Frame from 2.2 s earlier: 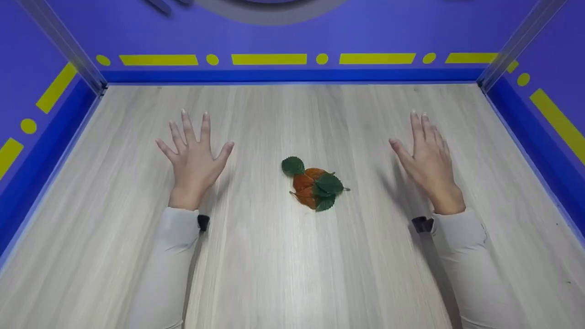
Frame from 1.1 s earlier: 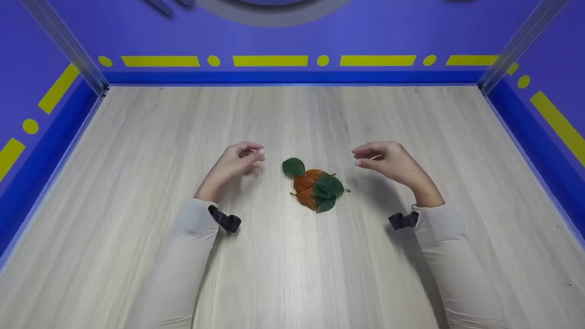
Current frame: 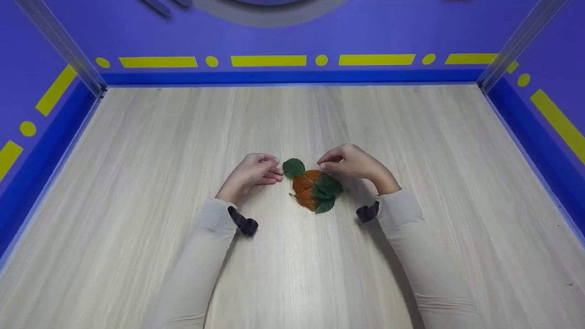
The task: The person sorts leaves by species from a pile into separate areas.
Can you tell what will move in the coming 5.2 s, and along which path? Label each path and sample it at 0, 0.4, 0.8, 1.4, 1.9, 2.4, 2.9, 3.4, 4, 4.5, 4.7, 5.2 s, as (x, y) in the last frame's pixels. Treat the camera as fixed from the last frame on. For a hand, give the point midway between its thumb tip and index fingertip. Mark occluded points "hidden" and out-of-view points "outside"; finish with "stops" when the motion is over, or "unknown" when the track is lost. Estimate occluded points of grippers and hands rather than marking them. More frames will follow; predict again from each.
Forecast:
small green serrated leaf: (293, 168) (293, 168) (296, 167) (296, 164) (296, 163) (293, 155) (283, 151) (263, 144) (236, 145) (224, 152) (220, 153) (218, 157)
orange leaf with green tip: (314, 176) (314, 176) (314, 176) (314, 176) (314, 172) (314, 164) (316, 163) stops
left hand: (281, 165) (284, 167) (289, 167) (291, 168) (290, 167) (286, 161) (276, 156) (256, 147) (231, 148) (218, 154) (215, 155) (213, 157)

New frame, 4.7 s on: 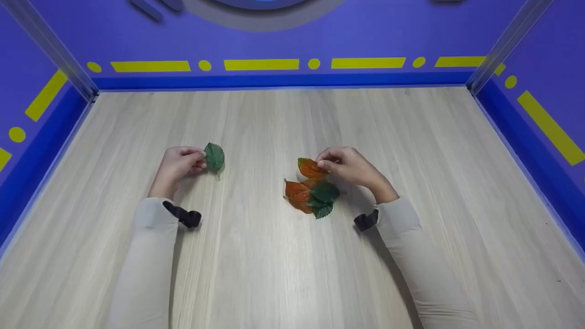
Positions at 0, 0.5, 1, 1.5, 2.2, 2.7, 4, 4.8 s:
orange leaf with green tip: (313, 168) (312, 168) (314, 168) (317, 164) (343, 150) (367, 143) (389, 144) (389, 147)
left hand: (209, 158) (207, 161) (206, 161) (204, 162) (209, 152) (241, 153) (316, 185) (322, 189)
right hand: (322, 168) (322, 168) (323, 167) (326, 165) (352, 151) (376, 143) (400, 145) (401, 148)

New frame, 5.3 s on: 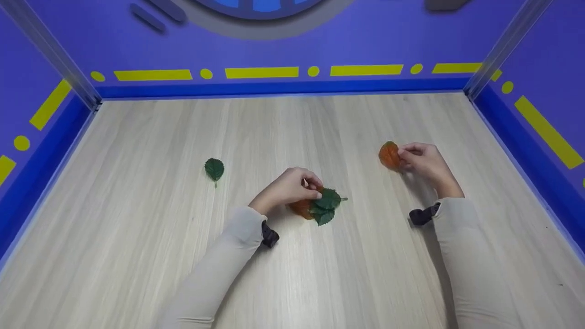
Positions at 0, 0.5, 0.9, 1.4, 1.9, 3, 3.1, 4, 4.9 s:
large green serrated leaf: (328, 198) (328, 199) (326, 199) (324, 193) (312, 183) (281, 167) (276, 165) (240, 161) (220, 166)
left hand: (325, 197) (323, 197) (322, 194) (319, 188) (307, 179) (274, 165) (269, 164) (232, 162) (211, 167)
right hand: (401, 155) (401, 157) (402, 157) (406, 155) (405, 152) (377, 154) (372, 156) (344, 168) (324, 181)

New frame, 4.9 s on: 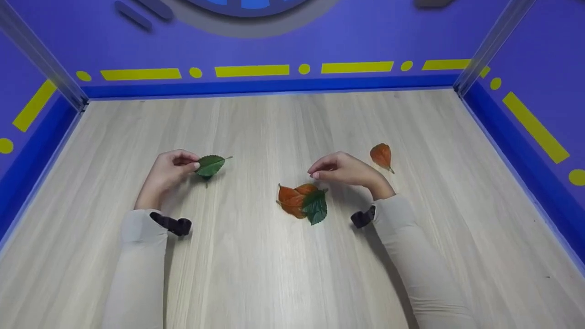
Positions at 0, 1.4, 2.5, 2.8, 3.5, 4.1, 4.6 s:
large green serrated leaf: (210, 165) (199, 170) stops
broad orange leaf: (306, 190) (304, 192) (303, 188) (303, 184) (309, 172) (337, 159) (356, 154)
left hand: (201, 167) (191, 173) (192, 172) (191, 172) (190, 168) (225, 159) (258, 170)
right hand: (316, 179) (308, 189) (309, 183) (308, 179) (317, 167) (345, 154) (364, 152)

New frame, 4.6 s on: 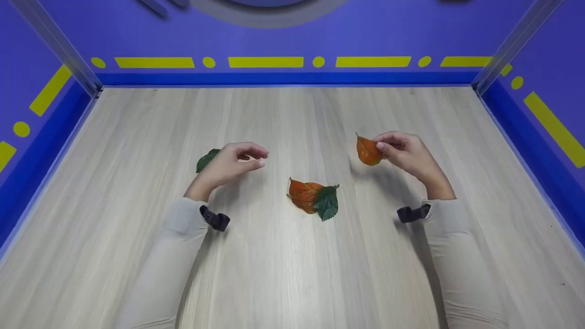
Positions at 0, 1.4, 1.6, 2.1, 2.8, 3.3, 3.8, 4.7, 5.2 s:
broad orange leaf: (369, 151) (395, 154) (396, 157) (398, 161) stops
orange leaf with green edge: (301, 190) (301, 190) (301, 190) (301, 190) (306, 191) (305, 188) (302, 185) (300, 170) (294, 163)
left hand: (269, 162) (301, 182) (302, 184) (303, 187) (305, 189) (302, 188) (301, 184) (294, 169) (288, 163)
right hand: (378, 148) (404, 151) (405, 153) (407, 157) stops

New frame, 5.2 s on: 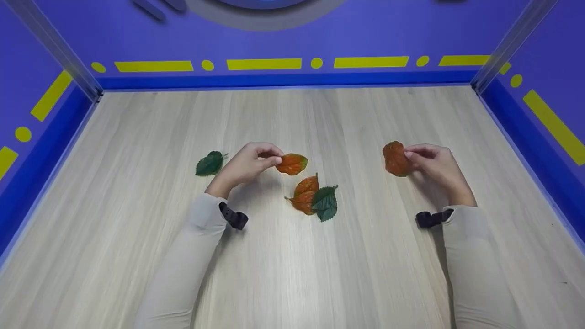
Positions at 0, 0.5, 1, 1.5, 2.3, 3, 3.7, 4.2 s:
orange leaf with green edge: (292, 164) (287, 161) (309, 155) (335, 153) (363, 153) (382, 157) (389, 161) (386, 163)
left hand: (286, 164) (283, 162) (303, 159) (328, 158) (357, 160) (377, 163) (385, 168) (384, 168)
right hand: (408, 156) (408, 155) (413, 156) (419, 156) (425, 156) (429, 159) stops

